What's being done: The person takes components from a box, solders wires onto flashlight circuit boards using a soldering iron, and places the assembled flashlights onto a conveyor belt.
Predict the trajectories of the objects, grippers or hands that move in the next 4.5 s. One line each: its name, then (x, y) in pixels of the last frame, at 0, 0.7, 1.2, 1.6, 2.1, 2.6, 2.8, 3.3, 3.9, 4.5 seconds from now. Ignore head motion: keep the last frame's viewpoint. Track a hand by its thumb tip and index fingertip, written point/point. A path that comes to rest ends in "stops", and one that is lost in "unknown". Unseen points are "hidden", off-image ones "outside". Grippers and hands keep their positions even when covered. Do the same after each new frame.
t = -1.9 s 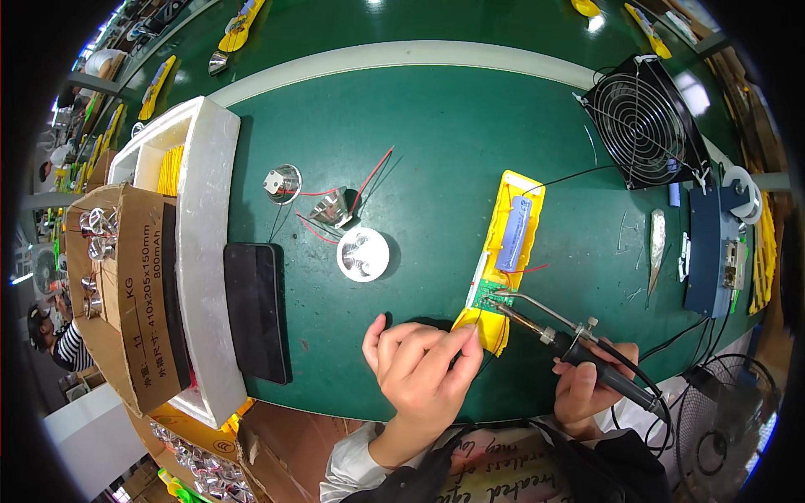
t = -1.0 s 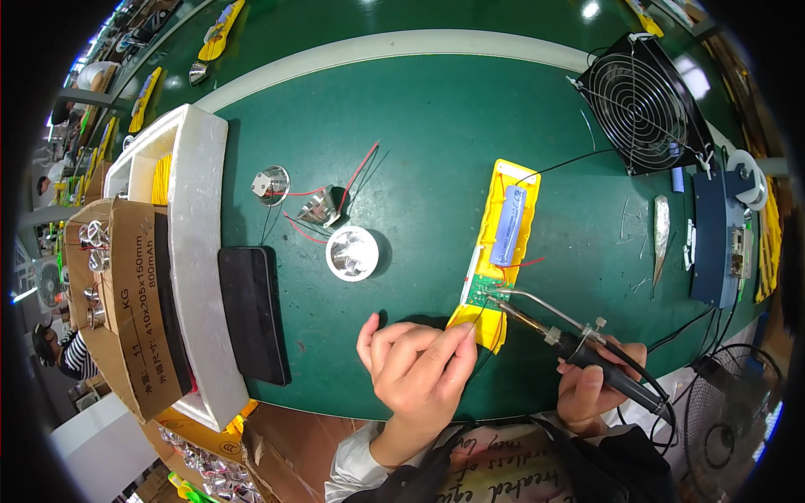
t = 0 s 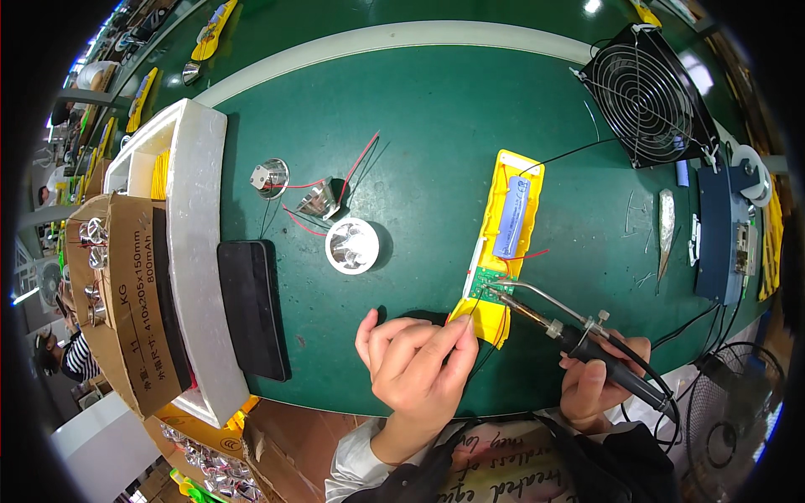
soldering iron with solder feed tube: (582, 346) (585, 347) (580, 347) (579, 347) (594, 351) (617, 350) (618, 352) (612, 341) (611, 353) (581, 368)
yellow flashlight housing with circuit board: (502, 246) (505, 247) (504, 247) (504, 248) (504, 249) (500, 254) (496, 261) (484, 279) (484, 279) (487, 273)
right hand: (588, 364)/(605, 340) (590, 372)/(610, 344) (591, 369)/(606, 340) (588, 369)/(607, 341) (605, 374)/(621, 348) (631, 367)/(638, 344) (632, 368)/(639, 347) (620, 350)/(630, 337) (626, 368)/(635, 347) (596, 383)/(608, 357)

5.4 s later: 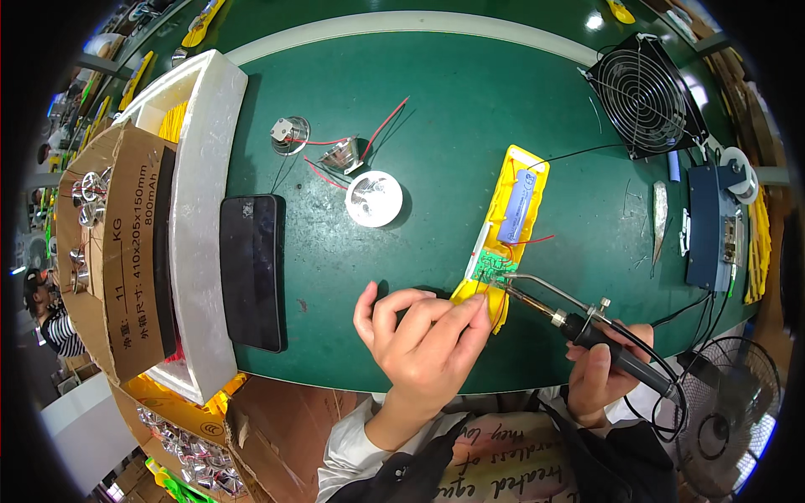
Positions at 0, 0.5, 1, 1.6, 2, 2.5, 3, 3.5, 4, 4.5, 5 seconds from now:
soldering iron with solder feed tube: (585, 333) (594, 336) (599, 337) (617, 348) (648, 322) (650, 308) (648, 282) (644, 295) (651, 316) stops
yellow flashlight housing with circuit board: (506, 235) (505, 235) (501, 235) (502, 241) (508, 193) outside outside stops
yellow flashlight housing with circuit board: outside outside outside outside outside outside outside outside (517, 163) (512, 201) (510, 202)
silver reflector cup with wires: hidden hidden hidden (429, 343) (405, 160) (380, 2) outside stops
left hand: (470, 306)/(473, 304) (472, 306)/(471, 304) (463, 303)/(464, 299) (459, 309)/(447, 286) (484, 257)/(452, 229) outside outside outside (467, 253)/(454, 239) (471, 246)/(445, 241) (319, 174)/(321, 182)
right hand: (597, 348)/(614, 328) (608, 352)/(620, 332) (612, 352)/(623, 333) (628, 360)/(636, 345) (657, 332)/(662, 320) (658, 313)/(656, 307) (660, 291)/(652, 287) (646, 301)/(650, 295) (657, 327)/(660, 321) stops

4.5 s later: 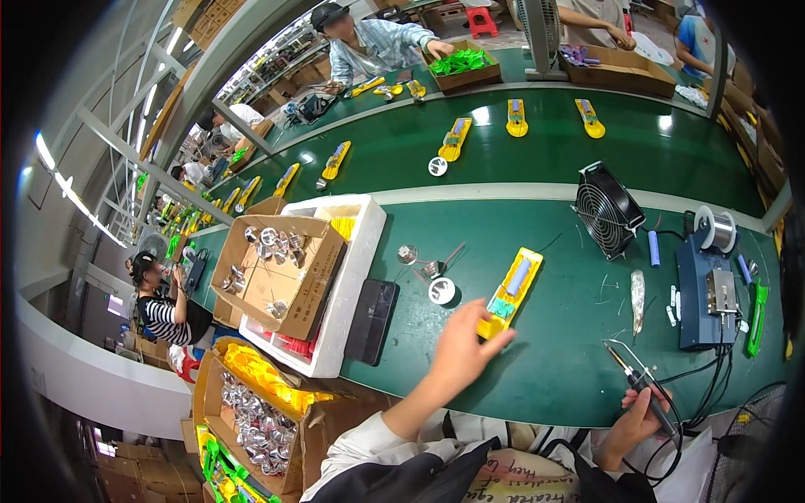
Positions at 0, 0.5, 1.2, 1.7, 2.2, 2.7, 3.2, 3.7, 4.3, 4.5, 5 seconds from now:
soldering iron with solder feed tube: (639, 382) (641, 379) (626, 357) (575, 356) (563, 347) (561, 348) (560, 347) (591, 355) (600, 357) (580, 352) (565, 350)
silver reflector cup with wires: (441, 290) (439, 292) (461, 340) (470, 334) (471, 333) (471, 333) (471, 333) (474, 331) hidden hidden hidden
left hand: (493, 322)/(479, 318) (421, 277)/(421, 282) (482, 335)/(479, 329) (492, 339)/(488, 333) (497, 339)/(492, 333) unknown
right hand: (649, 389)/(652, 385) (651, 385)/(654, 380) (633, 356)/(639, 354) (584, 358)/(596, 352) (565, 347)/(583, 345) (562, 350)/(581, 346) (560, 349)/(581, 347) (594, 358)/(607, 353) (608, 357)/(616, 353) (585, 354)/(601, 348) (567, 349)/(587, 345)

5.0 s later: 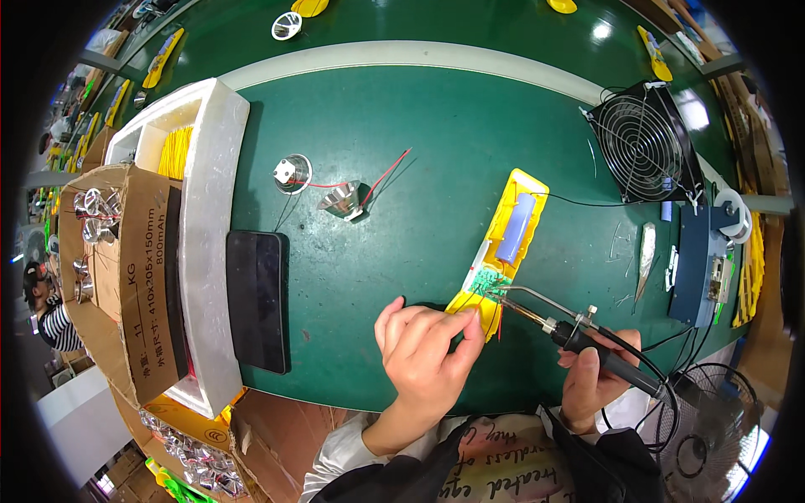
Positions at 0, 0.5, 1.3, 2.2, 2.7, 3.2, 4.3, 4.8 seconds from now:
soldering iron with solder feed tube: (576, 341) (575, 340) (588, 350) (609, 353) (627, 344) (632, 328) (629, 323) (642, 347)
yellow flashlight housing with circuit board: (502, 253) (502, 253) (501, 254) (512, 267) (520, 287) (467, 25) outside outside
yellow flashlight housing with circuit board: outside outside outside outside outside outside outside (514, 237)
left hand: (470, 318)/(467, 316) (469, 316)/(467, 316) (466, 314)/(465, 314) (461, 308)/(460, 303) (485, 333)/(457, 301) (459, 78)/(421, 47) outside (507, 296)/(494, 287)
right hand: (586, 348)/(602, 334) (586, 350)/(604, 336) (601, 364)/(617, 344) (622, 363)/(626, 349) (636, 350)/(640, 342) (640, 337)/(644, 329) (637, 336)/(640, 328) (649, 354)/(651, 348)

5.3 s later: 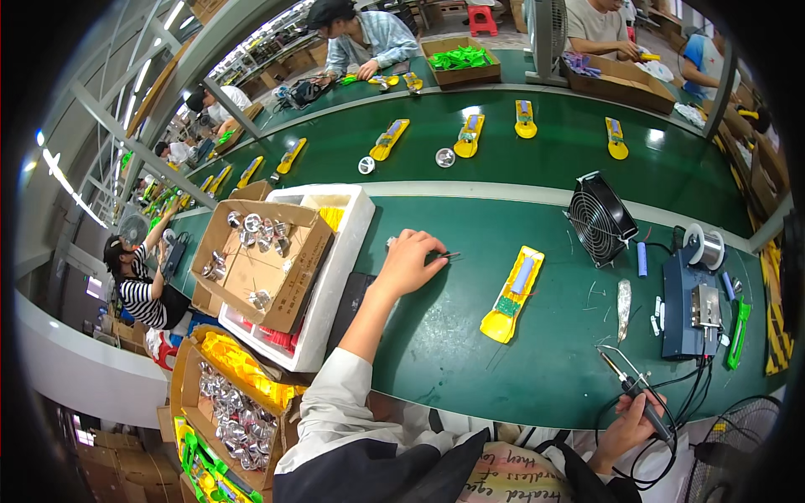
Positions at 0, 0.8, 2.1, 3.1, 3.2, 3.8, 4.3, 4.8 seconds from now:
soldering iron with solder feed tube: (635, 391) (616, 368) (562, 352) (560, 350) (560, 350) (565, 354) (596, 363) (601, 371)
silver reflector cup with wires: (431, 258) (464, 341) (477, 348) (475, 350) (475, 350) (474, 349) (475, 343) (458, 343)
left hand: (442, 260)/(441, 250) (482, 329)/(480, 327) (494, 337)/(493, 337) (493, 338)/(490, 340) unknown
right hand: (644, 395)/(647, 390) (621, 369)/(628, 367) (567, 356)/(574, 349) (566, 352)/(575, 348) unknown

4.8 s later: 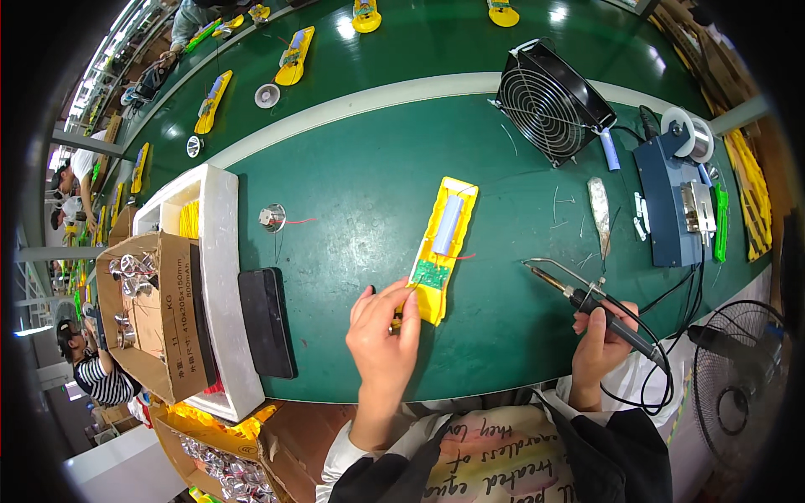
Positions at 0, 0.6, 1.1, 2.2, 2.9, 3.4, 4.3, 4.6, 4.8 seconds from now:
soldering iron with solder feed tube: (589, 304) (586, 312) (523, 325) (526, 324) (536, 326) (617, 311) (622, 285) (627, 287) (624, 291)
yellow flashlight housing with circuit board: (439, 250) (436, 253) (441, 250) hidden (440, 250) (444, 232) (359, 35) stops
yellow flashlight housing with circuit board: (366, 14) (366, 14) (366, 14) (366, 14) (366, 14) (366, 14) (325, 10) (326, 16) (313, 17)
silver reflector cup with wires: (395, 324) hidden hidden hidden hidden hidden (330, 69) stops
left hand: (410, 298)/(408, 291) (414, 320)/(409, 309) (422, 306)/(418, 304) unknown
right hand: (598, 310)/(603, 302) (596, 318)/(603, 308) (525, 335)/(547, 318) (529, 332)/(550, 315) (544, 339)/(564, 322) (626, 322)/(629, 310) (636, 295)/(628, 294) (638, 298)/(632, 293) (631, 297)/(630, 292)

